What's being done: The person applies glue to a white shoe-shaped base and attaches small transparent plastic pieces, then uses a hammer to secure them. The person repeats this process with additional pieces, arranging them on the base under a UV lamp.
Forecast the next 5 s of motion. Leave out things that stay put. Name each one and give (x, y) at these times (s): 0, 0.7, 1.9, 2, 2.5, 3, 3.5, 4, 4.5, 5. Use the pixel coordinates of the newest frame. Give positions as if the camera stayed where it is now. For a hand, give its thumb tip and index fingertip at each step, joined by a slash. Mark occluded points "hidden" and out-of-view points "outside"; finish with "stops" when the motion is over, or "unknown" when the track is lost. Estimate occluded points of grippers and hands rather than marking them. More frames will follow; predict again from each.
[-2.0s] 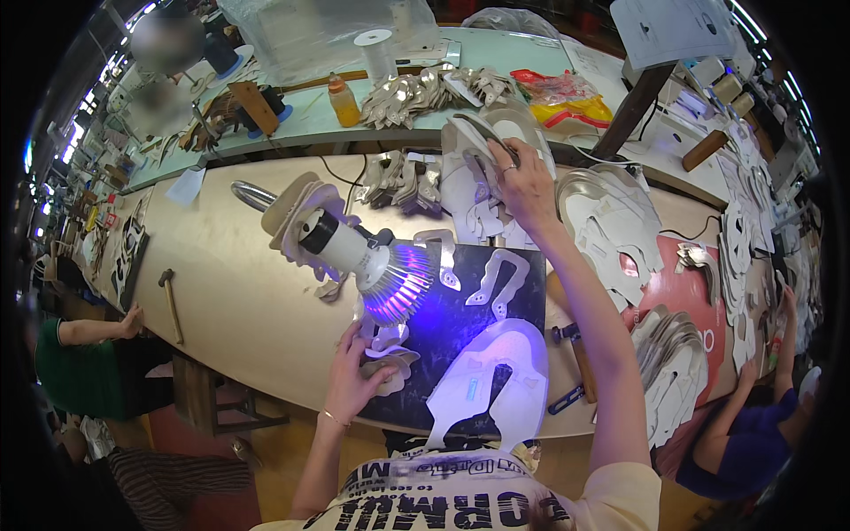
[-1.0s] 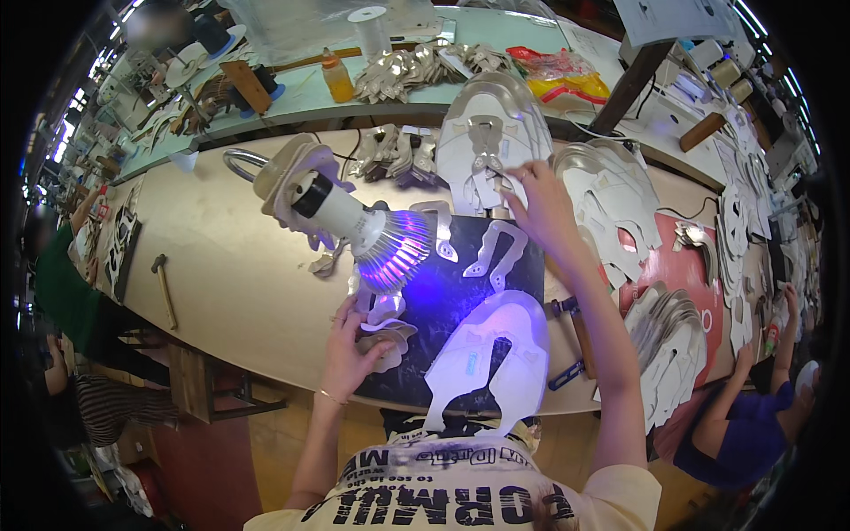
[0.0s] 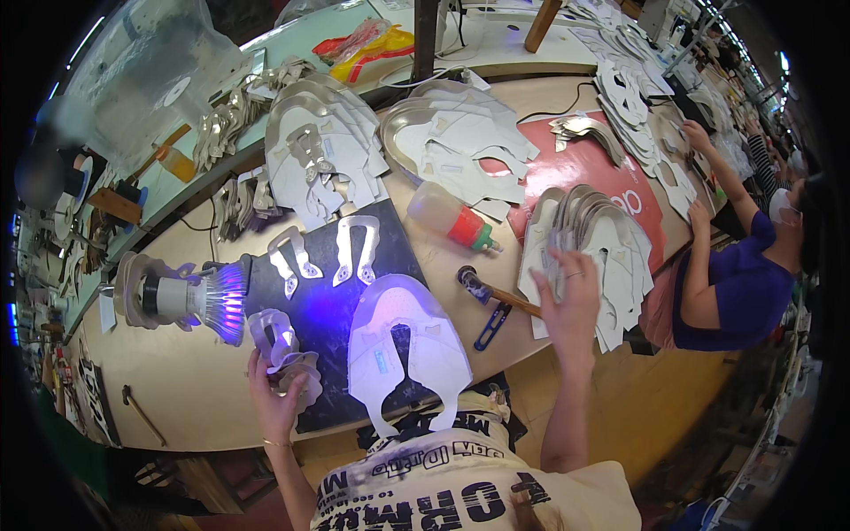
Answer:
white shoe upper with blue label: (405, 345) (405, 345) (407, 347) (408, 346) (402, 347) (396, 346) (396, 346) (396, 346) (386, 361) (425, 442)
white shoe upper bundle with beige inserts: (313, 146) (313, 146) (313, 146) (313, 146) (313, 146) (313, 149) (299, 145) (455, 310) (428, 340) (436, 424)
left hand: (302, 377)/(273, 356) (306, 380)/(277, 362) (311, 375)/(280, 356) (312, 375)/(280, 356) (311, 376)/(269, 346) (318, 374)/(265, 342) (322, 375)/(263, 340) (318, 373)/(261, 342) (302, 373)/(264, 348) (313, 370)/(278, 360)
right hand: (538, 267)/(555, 251) outside (423, 315)/(430, 274) (423, 314)/(431, 274) (417, 317)/(420, 268) (335, 144)/(345, 108) (334, 144)/(330, 132) (489, 271)/(489, 261) (446, 335)/(454, 307) (474, 405)/(450, 396)

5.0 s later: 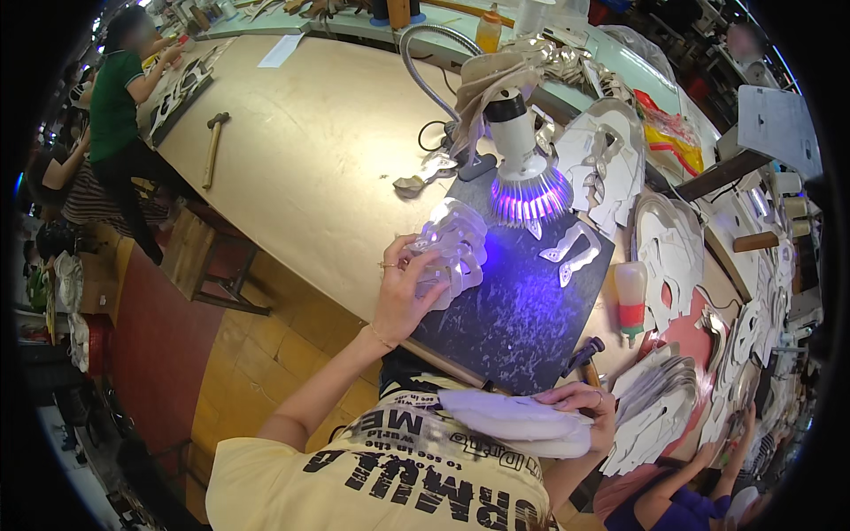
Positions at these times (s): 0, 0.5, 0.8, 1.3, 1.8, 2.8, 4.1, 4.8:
white shoe upper with blue label: (511, 425) (504, 424) (458, 326) (340, 247) stops
white shoe upper bundle with beige inserts: (515, 417) (507, 416) (458, 326) (340, 247) stops
white shoe upper with blue label: (665, 269) (665, 269) (665, 269) (665, 269) (665, 269) (662, 261) (536, 333) (537, 334)
left hand: (448, 286)/(437, 250) (446, 286)/(416, 236) (414, 349)/(416, 304) (309, 232)/(293, 204) (446, 274)/(452, 239) (507, 359)/(515, 325) (476, 322)/(487, 311) (486, 341)/(496, 332)
right hand: (558, 427)/(555, 407) (554, 426)/(545, 404) (488, 361)/(494, 320) (527, 347)/(531, 314) (630, 318)/(642, 309) (661, 241)/(687, 224) (577, 342)/(591, 328) (570, 336)/(582, 329)

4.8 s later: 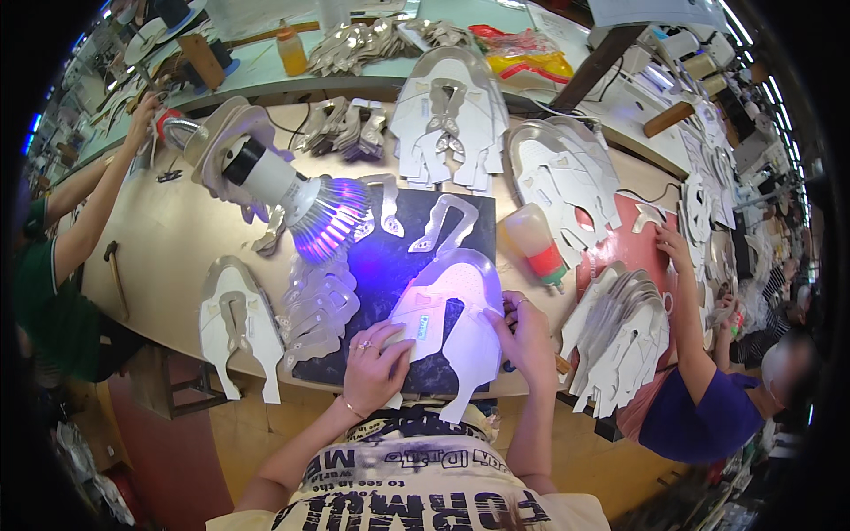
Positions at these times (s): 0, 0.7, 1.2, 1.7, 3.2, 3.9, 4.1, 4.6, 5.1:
white shoe upper with blue label: (452, 325) (445, 322) (449, 321) (453, 322) (453, 321) (450, 326) (445, 328) (426, 348) (650, 344)
glue bottle with red band: (535, 243) (532, 241) (534, 279) stops
white shoe upper bundle with beige toe: (564, 190) (564, 190) (564, 190) (562, 178) (564, 166) (564, 179) (538, 169) (549, 166) (700, 203)
left hand: (405, 353)/(409, 342) (408, 355)/(410, 343) (406, 355)/(409, 344) (402, 353)/(405, 343) (399, 351)/(400, 336) (404, 348)/(404, 328) (413, 345)/(409, 318) (425, 333)/(420, 299) (571, 289)/(586, 255)
right hand: (489, 311)/(501, 296) (520, 275)/(544, 250) (537, 290)/(564, 255) (528, 185)/(539, 159) (552, 178)/(556, 167) (530, 197)/(529, 179) (538, 189)/(534, 169) (551, 185)/(548, 166) (725, 238)/(746, 250)

